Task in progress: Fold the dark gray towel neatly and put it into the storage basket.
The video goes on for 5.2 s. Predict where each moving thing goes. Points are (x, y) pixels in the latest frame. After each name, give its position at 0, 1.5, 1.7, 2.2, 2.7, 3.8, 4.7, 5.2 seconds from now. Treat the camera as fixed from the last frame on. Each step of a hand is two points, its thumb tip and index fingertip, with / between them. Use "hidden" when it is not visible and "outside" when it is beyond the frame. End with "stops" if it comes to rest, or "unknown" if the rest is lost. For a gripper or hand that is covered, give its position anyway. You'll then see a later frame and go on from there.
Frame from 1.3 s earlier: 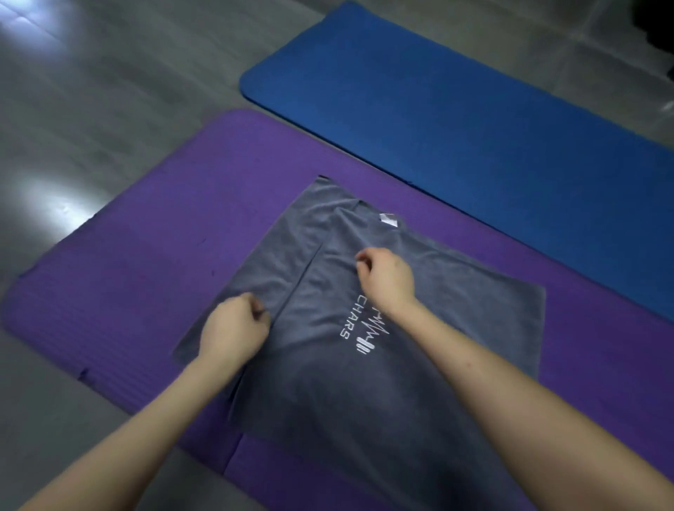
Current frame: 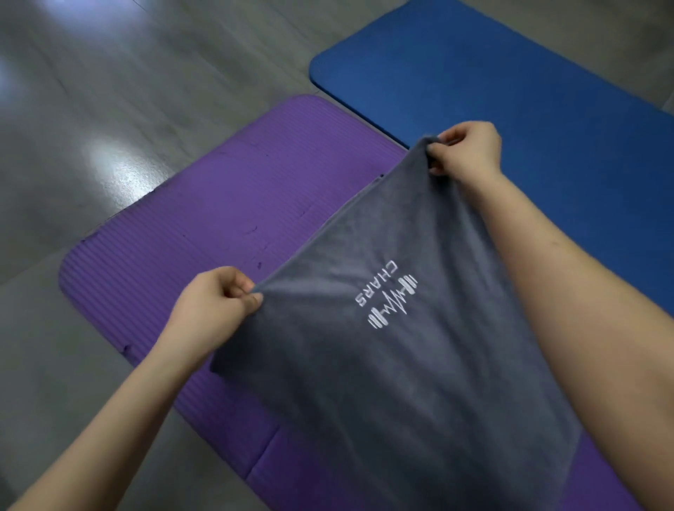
dark gray towel: (405, 342) (472, 382) (562, 394) outside outside (603, 479) (608, 481) outside
left hand: (260, 294)/(255, 297) (323, 296)/(315, 277) (429, 244)/(420, 226) outside outside (537, 326)/(542, 325) (455, 452)/(477, 436) (490, 421)/(507, 419)
right hand: (431, 149)/(431, 149) outside outside unknown

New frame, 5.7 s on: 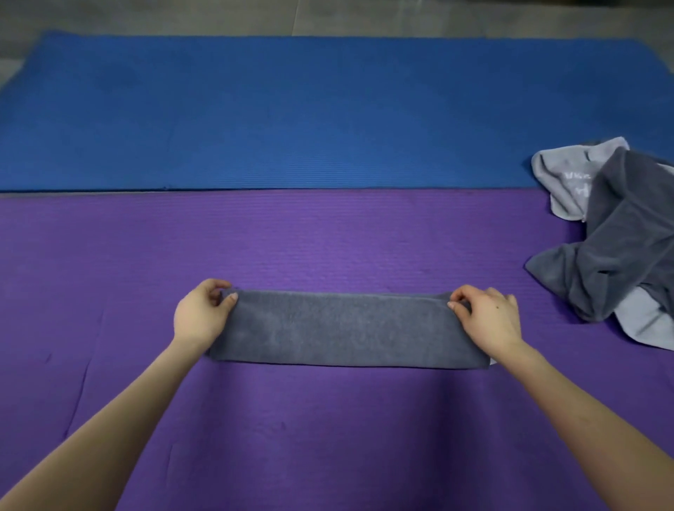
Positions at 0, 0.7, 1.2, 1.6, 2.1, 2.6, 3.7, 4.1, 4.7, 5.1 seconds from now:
dark gray towel: (345, 330) (342, 325) (345, 350) (341, 346) (330, 360) (326, 323) (334, 351) (341, 333) (336, 318) (335, 307)
left hand: (234, 294)/(228, 287) (243, 245)/(236, 234) (320, 444)/(341, 429) (361, 473)/(375, 469) (312, 463)/(320, 438) (290, 344)/(289, 320) (300, 452)/(333, 381) (305, 314)/(294, 281) (311, 308)/(308, 280) (320, 299)/(309, 267)
right hand: (452, 302)/(454, 299) (438, 361)/(451, 369) (429, 420)/(428, 423) (424, 507)/(398, 445) (383, 459)/(369, 431) (344, 320)/(344, 311) (376, 447)/(331, 380) (353, 305)/(356, 284) (352, 315)/(361, 279) (345, 319)/(359, 273)

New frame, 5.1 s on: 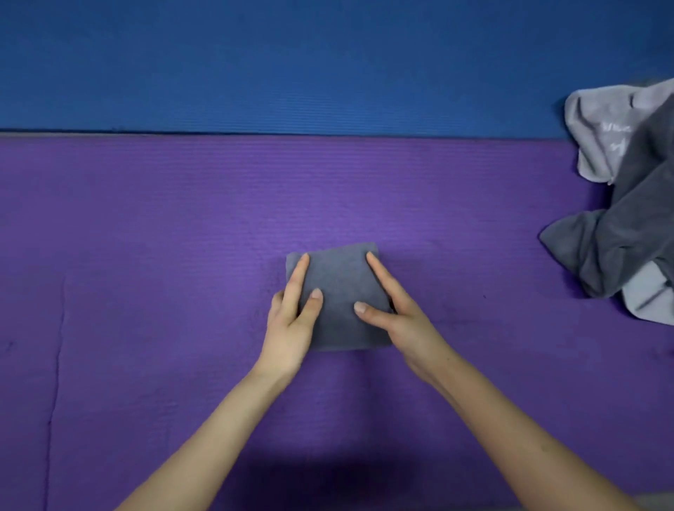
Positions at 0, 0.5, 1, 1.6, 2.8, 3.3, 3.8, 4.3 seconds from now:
dark gray towel: (337, 296) outside hidden hidden outside outside outside outside
left hand: (320, 287)/(306, 249) outside/(581, 477) unknown
right hand: (348, 308)/(364, 255) outside unknown

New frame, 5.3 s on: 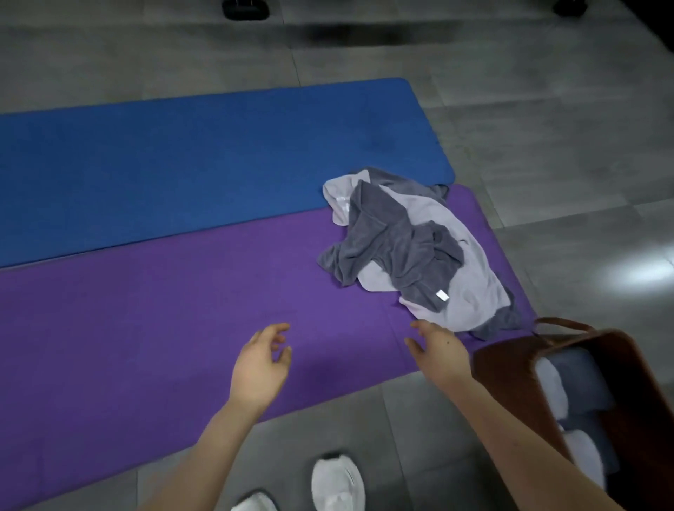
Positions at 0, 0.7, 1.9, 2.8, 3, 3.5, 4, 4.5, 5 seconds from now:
dark gray towel: (392, 244) (399, 250) (249, 324) (225, 327) (232, 324) (218, 322) (192, 275) (171, 343) (168, 354)
left hand: (286, 345)/(288, 325) (294, 294)/(298, 282) (101, 371)/(100, 351) (142, 331)/(133, 341) (148, 335)/(136, 338) (49, 328)/(62, 324) outside (2, 463)/(8, 457) (80, 394)/(98, 379)
right hand: (407, 337)/(414, 320) (347, 289)/(351, 284) (162, 337)/(160, 326) (220, 298)/(224, 286) (238, 290)/(243, 277) (231, 272)/(239, 270) (151, 217)/(170, 213) (187, 388)/(194, 382) (210, 357)/(211, 356)

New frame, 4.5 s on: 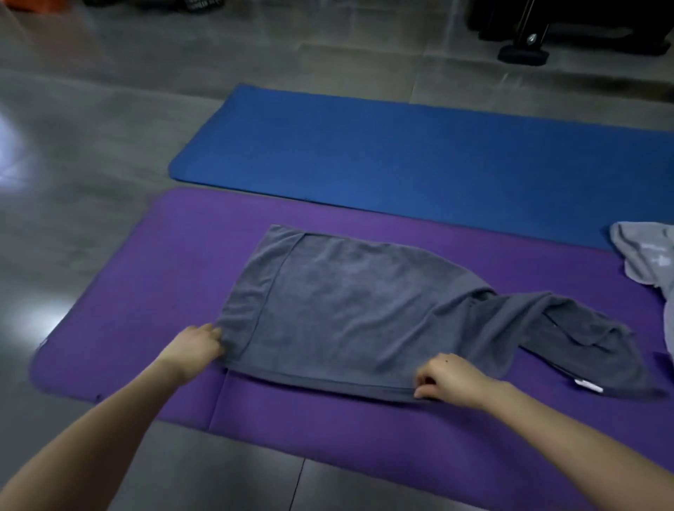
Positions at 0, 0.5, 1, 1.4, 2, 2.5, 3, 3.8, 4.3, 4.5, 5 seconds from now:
dark gray towel: (405, 321) (389, 334) (386, 332) (408, 318) (432, 320) (424, 333) (444, 334) (430, 336) (431, 334) (427, 335) (446, 326)
left hand: (206, 360)/(212, 357) (296, 328)/(311, 323) (465, 323)/(467, 321) (513, 356)/(481, 318) (502, 363)/(470, 334) (466, 301)/(459, 298) (487, 297)/(481, 287) (467, 299)/(466, 297) (464, 306)/(467, 302) (479, 319)/(462, 310) (468, 291)/(463, 283)
right hand: (410, 389)/(414, 386) (445, 364)/(441, 364) (589, 333)/(600, 323) (603, 313)/(605, 314) outside (605, 356)/(612, 336) (617, 442)/(614, 453) (593, 416)/(600, 417) (586, 410)/(590, 397) (591, 431)/(609, 429) (649, 328)/(651, 326)

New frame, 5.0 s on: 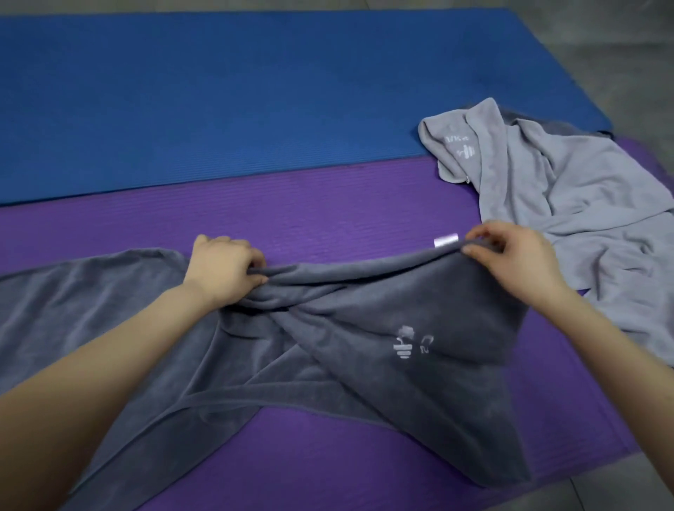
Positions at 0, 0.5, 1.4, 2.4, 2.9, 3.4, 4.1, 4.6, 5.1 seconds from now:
dark gray towel: (242, 337) (265, 321) (265, 321) (215, 368) (192, 374) (208, 364) (218, 349) (253, 326) (253, 326)
left hand: (268, 270)/(262, 260) (284, 287)/(271, 284) (290, 500)/(301, 461) outside outside outside outside outside outside
right hand: (462, 245)/(464, 241) (449, 274)/(451, 258) (507, 402)/(474, 379) (18, 383)/(13, 351) outside outside outside outside outside

